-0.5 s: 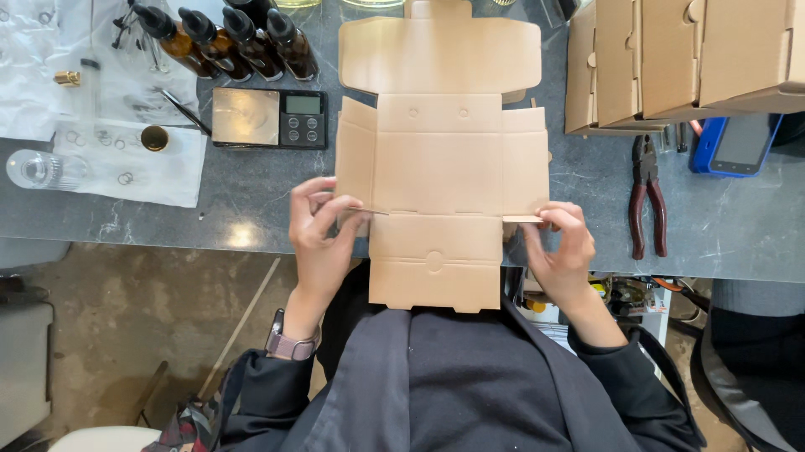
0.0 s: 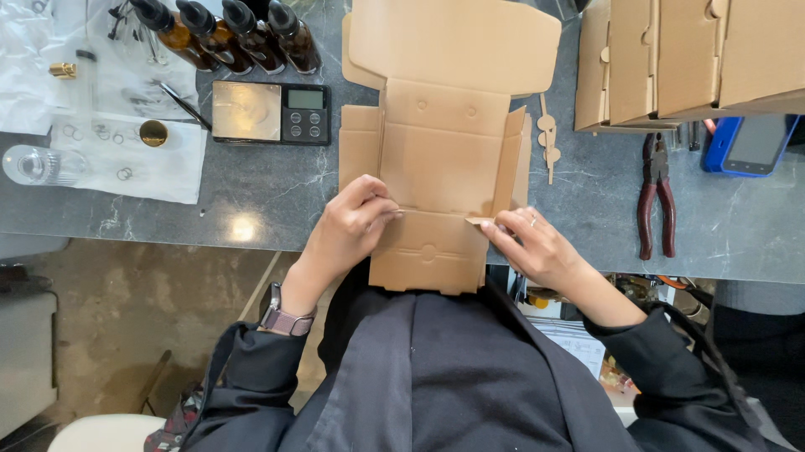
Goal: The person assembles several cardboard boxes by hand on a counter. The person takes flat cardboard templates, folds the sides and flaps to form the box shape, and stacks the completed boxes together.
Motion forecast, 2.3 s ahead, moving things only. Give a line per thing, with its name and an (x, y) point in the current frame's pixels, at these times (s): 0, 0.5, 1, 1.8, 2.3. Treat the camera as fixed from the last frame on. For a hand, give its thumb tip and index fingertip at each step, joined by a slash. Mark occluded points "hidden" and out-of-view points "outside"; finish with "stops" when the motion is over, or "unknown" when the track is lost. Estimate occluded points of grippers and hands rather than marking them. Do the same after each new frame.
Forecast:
brown cardboard box template: (443, 148) (438, 142) (439, 130) stops
left hand: (398, 206)/(391, 211) (377, 241)/(397, 200) (395, 223)/(373, 202) (400, 221)/(403, 211) (396, 227)/(397, 225)
right hand: (499, 239)/(486, 226) (500, 246)/(488, 224) (495, 223)/(528, 195) (483, 225)/(467, 213) (449, 233)/(445, 211)

